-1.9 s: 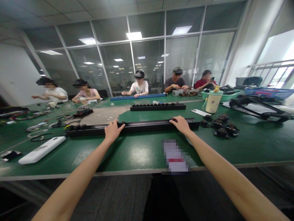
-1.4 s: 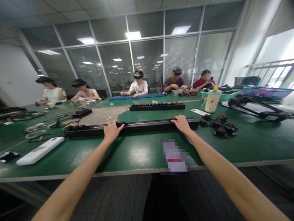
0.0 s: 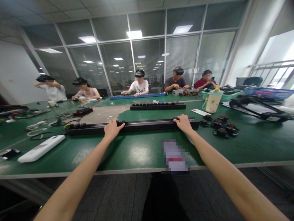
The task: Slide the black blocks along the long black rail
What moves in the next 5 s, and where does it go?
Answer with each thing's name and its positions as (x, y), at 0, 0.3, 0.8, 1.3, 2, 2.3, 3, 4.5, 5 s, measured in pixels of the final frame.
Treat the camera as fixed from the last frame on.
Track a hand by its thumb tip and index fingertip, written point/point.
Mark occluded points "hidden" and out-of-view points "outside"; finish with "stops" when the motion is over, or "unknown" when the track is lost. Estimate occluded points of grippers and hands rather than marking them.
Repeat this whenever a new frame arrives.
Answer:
black socket block: (178, 118) (178, 119) (179, 119) (179, 119) (181, 118) (181, 119) (181, 119) (183, 118) (184, 118)
right hand: (175, 120)/(176, 120) (175, 119)/(176, 120) (176, 119)/(177, 120) (176, 119)/(177, 120) (178, 119)/(179, 120) (178, 119)/(180, 120) (179, 119)/(180, 120) (181, 119)/(183, 120) (182, 119)/(183, 120)

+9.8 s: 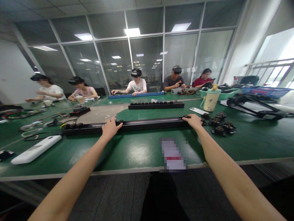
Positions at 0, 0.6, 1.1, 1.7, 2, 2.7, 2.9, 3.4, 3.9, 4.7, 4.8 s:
black socket block: (188, 117) (188, 117) (188, 117) (189, 117) (189, 117) (190, 117) (190, 116) (190, 117) (192, 116) stops
right hand: (183, 118)/(186, 116) (184, 118)/(187, 117) (184, 118)/(187, 117) (184, 118)/(187, 117) (185, 118)/(187, 117) (186, 118)/(188, 118) (186, 117)/(189, 118) (187, 117)/(191, 117) (189, 117)/(193, 116) stops

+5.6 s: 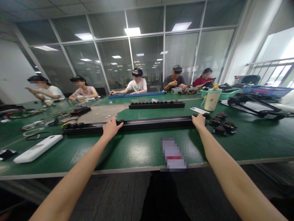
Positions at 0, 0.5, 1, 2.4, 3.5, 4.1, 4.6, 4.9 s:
black socket block: (196, 115) (196, 115) (198, 115) (205, 116) hidden hidden hidden hidden
left hand: (123, 123)/(116, 121) (122, 123)/(116, 121) (123, 123)/(116, 120) (122, 123)/(116, 120) (122, 123)/(115, 120) (121, 123)/(119, 121) (122, 122)/(121, 122) (122, 122)/(122, 122)
right hand: (192, 116)/(196, 116) (193, 116)/(197, 116) (194, 116)/(198, 116) (201, 117)/(205, 115) (193, 113)/(193, 113) (190, 114)/(190, 115) (190, 114)/(188, 115) (188, 115)/(187, 116)

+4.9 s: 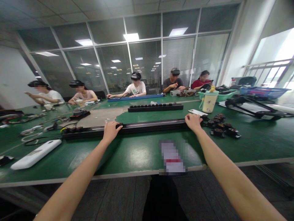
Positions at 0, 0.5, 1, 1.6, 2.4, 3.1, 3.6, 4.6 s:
black socket block: (118, 126) (119, 126) (120, 125) (123, 125) (123, 125) (125, 125) (126, 125) (128, 124)
left hand: (121, 126)/(121, 126) (122, 126)/(121, 126) (123, 126)/(121, 126) (125, 126)/(124, 125) (125, 126)/(124, 125) (127, 125)/(125, 125) (128, 125)/(126, 125) (131, 125)/(129, 125)
right hand: (187, 117)/(186, 118) (177, 120)/(177, 122) (174, 121)/(174, 124) stops

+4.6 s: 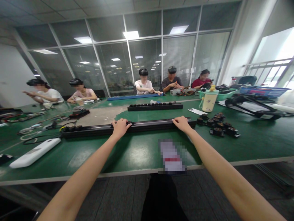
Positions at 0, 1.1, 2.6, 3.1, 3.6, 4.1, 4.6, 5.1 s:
black socket block: (127, 123) (131, 123) (132, 124) (132, 124) (133, 124) stops
left hand: (130, 123)/(128, 124) (133, 123)/(131, 123) (135, 124)/(134, 123) stops
right hand: (173, 120)/(174, 123) (173, 120)/(174, 124) (174, 121)/(175, 124) (173, 122)/(175, 126) (173, 122)/(175, 126) (173, 123)/(175, 127) (173, 126)/(174, 128) (175, 127)/(173, 127)

